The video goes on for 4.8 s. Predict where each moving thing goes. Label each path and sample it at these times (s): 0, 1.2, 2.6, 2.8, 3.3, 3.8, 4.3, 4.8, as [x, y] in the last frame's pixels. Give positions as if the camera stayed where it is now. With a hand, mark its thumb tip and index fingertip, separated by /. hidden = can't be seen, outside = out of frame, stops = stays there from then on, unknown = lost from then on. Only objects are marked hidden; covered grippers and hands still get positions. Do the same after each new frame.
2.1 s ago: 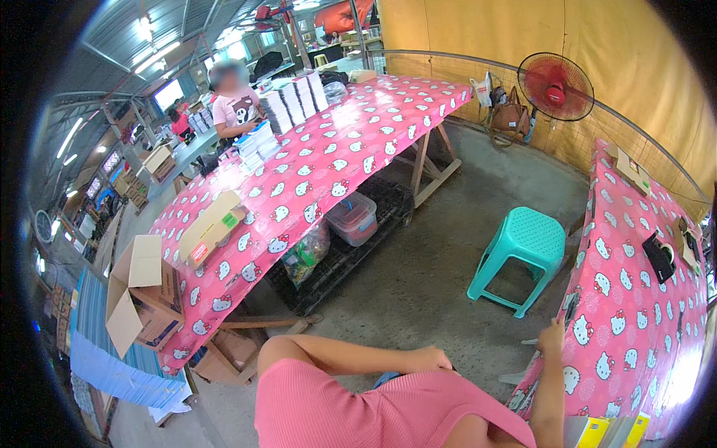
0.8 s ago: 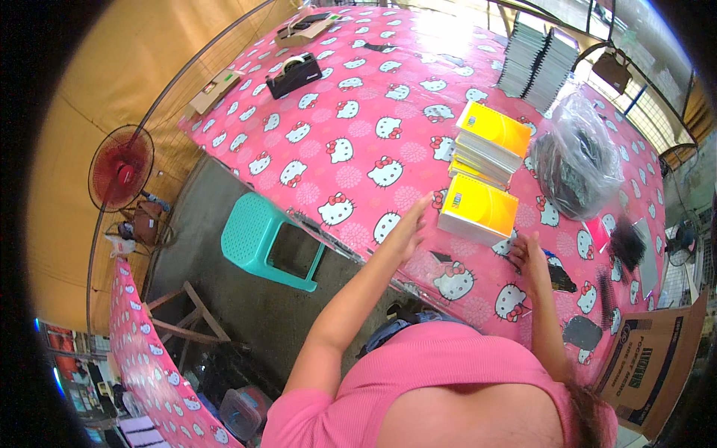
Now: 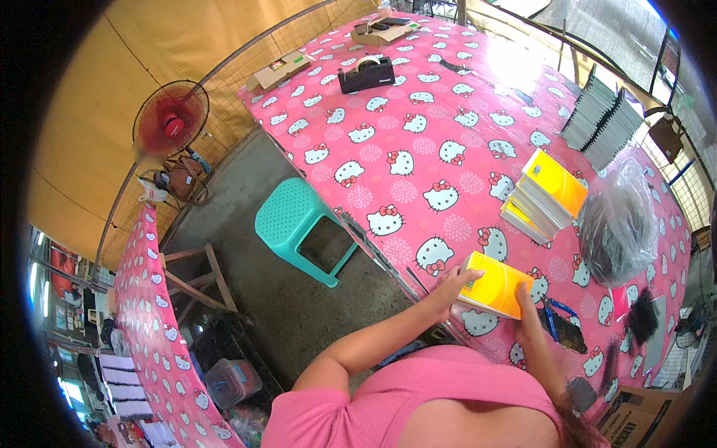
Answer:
short stack of yellow notebooks: [494, 287] [508, 302] stops
yellow pocket notebook: hidden [485, 259] [488, 253] [492, 249] [501, 253] [506, 261] [494, 255] [526, 280]
left hand: [478, 269]/[478, 272] [526, 274]/[524, 274] [529, 271]/[533, 260] [531, 260]/[531, 260] [528, 266]/[530, 267] [529, 272]/[526, 271] [526, 269]/[523, 266] [528, 283]/[525, 277]
right hand: [524, 283]/[508, 279] [522, 279]/[525, 271] [550, 273]/[554, 264] [556, 274]/[559, 264] [588, 277]/[590, 266] [549, 270]/[548, 263] [543, 280]/[546, 270] [554, 282]/[564, 275]

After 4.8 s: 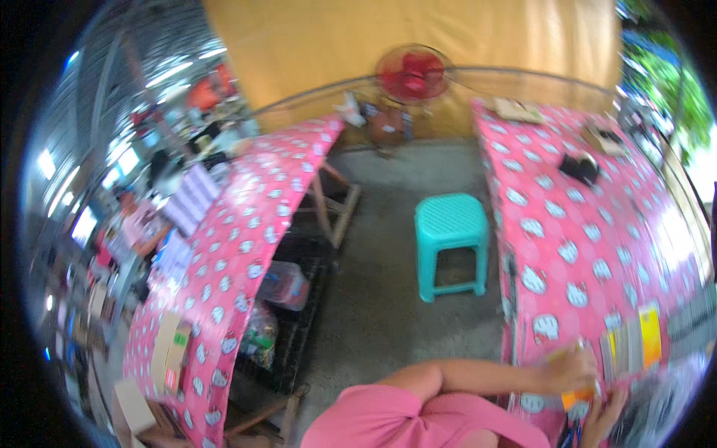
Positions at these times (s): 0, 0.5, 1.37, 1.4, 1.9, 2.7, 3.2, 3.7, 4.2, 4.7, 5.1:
yellow pocket notebook: [587, 381] [582, 370] [579, 369] [578, 369] [581, 370] [588, 375] [581, 372] [542, 361] [488, 360] [500, 362] [515, 333]
black spiral binding coil: hidden [591, 394] [588, 396] [589, 397] [591, 384] [596, 362] [589, 364] [552, 362] [499, 356] [526, 351] [524, 328]
left hand: [587, 384]/[588, 378] [580, 385]/[592, 373] [579, 387]/[595, 372] [579, 387]/[596, 371] [581, 381]/[600, 362] [585, 361]/[592, 347] [578, 357]/[585, 348] [539, 347]/[546, 337] [507, 339]/[516, 330] [523, 346]/[521, 344] [524, 338]/[529, 330]
right hand: [603, 392]/[612, 391] [588, 395]/[597, 394] [580, 403]/[589, 390] [580, 404]/[590, 391] [580, 395]/[590, 387] [591, 372]/[599, 356] [581, 368]/[590, 350] [547, 352]/[557, 339] [511, 336]/[511, 330] [535, 352]/[533, 354] [534, 340]/[531, 343]

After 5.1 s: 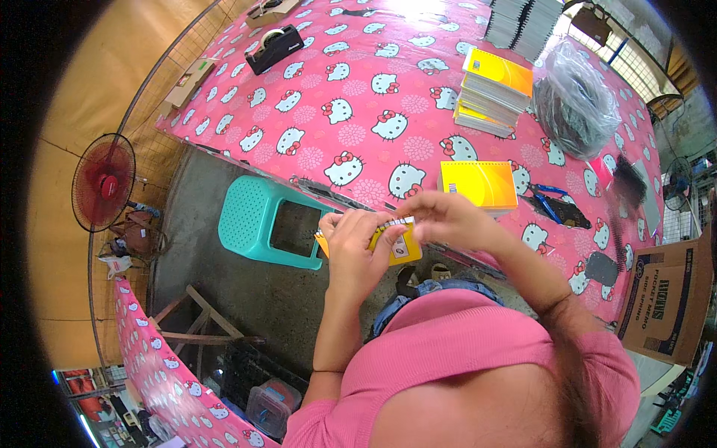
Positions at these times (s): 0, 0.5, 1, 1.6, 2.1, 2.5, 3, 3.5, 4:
yellow pocket notebook: [383, 241] [378, 233] [428, 254] [452, 259] [459, 256] [460, 247] [462, 241] [376, 152] [397, 139]
blue-handled cutting pliers: [543, 198] [543, 198] [540, 191] [552, 205] [554, 209] [565, 196] [541, 201] [548, 185] [553, 188]
black spiral binding coil: [383, 226] [397, 211] [470, 250] [505, 258] [515, 255] [518, 242] [519, 229] [395, 139] [404, 113]
left hand: [395, 230]/[389, 220] [350, 189]/[338, 163] [463, 191]/[469, 152] [517, 219]/[519, 183] [526, 217]/[540, 189] [530, 203]/[533, 177] [526, 190]/[524, 162] [374, 106]/[371, 88] [351, 115]/[347, 109]
right hand: [406, 221]/[408, 224] [439, 254]/[443, 227] [542, 201]/[550, 181] [547, 226]/[561, 187] [552, 225]/[569, 194] [565, 214]/[578, 182] [549, 214]/[548, 206] [544, 193]/[557, 179] [425, 136]/[425, 123]

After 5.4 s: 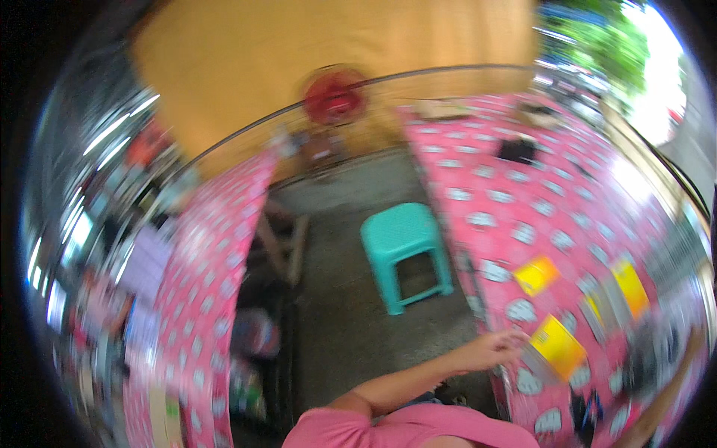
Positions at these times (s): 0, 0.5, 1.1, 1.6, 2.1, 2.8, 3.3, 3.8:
left hand: [518, 354]/[528, 336] [485, 348]/[490, 341] [530, 349]/[534, 342] [550, 326]/[549, 299] [560, 343]/[572, 312] [583, 347]/[587, 341] [574, 358]/[582, 348] [575, 346]/[580, 342]

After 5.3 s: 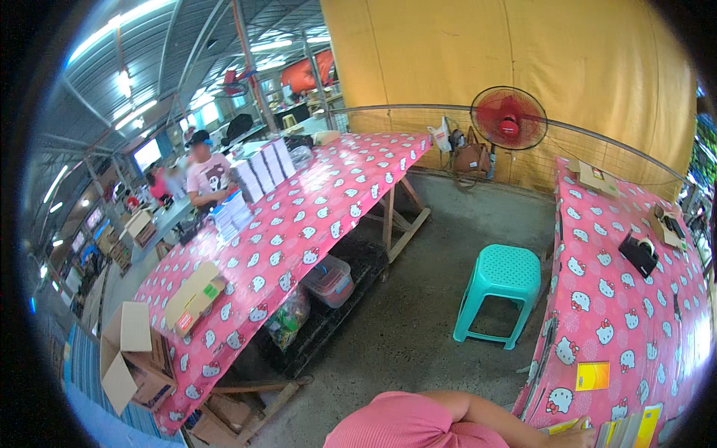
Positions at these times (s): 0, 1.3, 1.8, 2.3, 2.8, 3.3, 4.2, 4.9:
yellow pocket notebook: [569, 428] [575, 441] [574, 444] [574, 445] outside outside outside outside
black spiral binding coil: hidden outside outside outside outside [579, 447] [578, 445] outside
left hand: outside outside outside/[587, 447] outside/[593, 440] [571, 444]/[584, 433] [567, 441]/[583, 430] [570, 446]/[578, 439] outside/[577, 443]
right hand: outside outside outside outside outside outside/[581, 443] [575, 442]/[584, 439] outside

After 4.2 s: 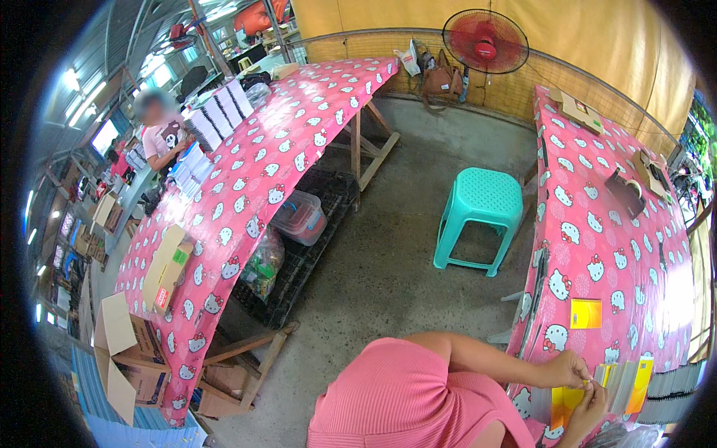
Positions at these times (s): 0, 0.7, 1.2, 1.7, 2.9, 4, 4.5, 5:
yellow pocket notebook: [572, 401] [571, 409] [587, 387] [576, 326] [500, 219] [444, 346] [353, 359] [324, 366]
blue-handled cutting pliers: hidden hidden hidden hidden [513, 256] [467, 350] [375, 344] [343, 351]
black spiral binding coil: [589, 386] [593, 404] [606, 370] [593, 308] [510, 212] hidden [364, 358] [338, 361]
left hand: [580, 386]/[588, 380] [585, 392]/[586, 384] [594, 348]/[593, 345] [568, 291]/[570, 295] [485, 231]/[487, 217] [446, 369]/[451, 362] [356, 343]/[358, 325] [331, 336]/[336, 323]
right hand: [587, 383]/[595, 380] [593, 397]/[606, 397] [584, 396]/[590, 395] [581, 381]/[589, 376] [502, 270]/[522, 240] [460, 341]/[452, 344] [361, 353]/[364, 346] [327, 357]/[330, 349]

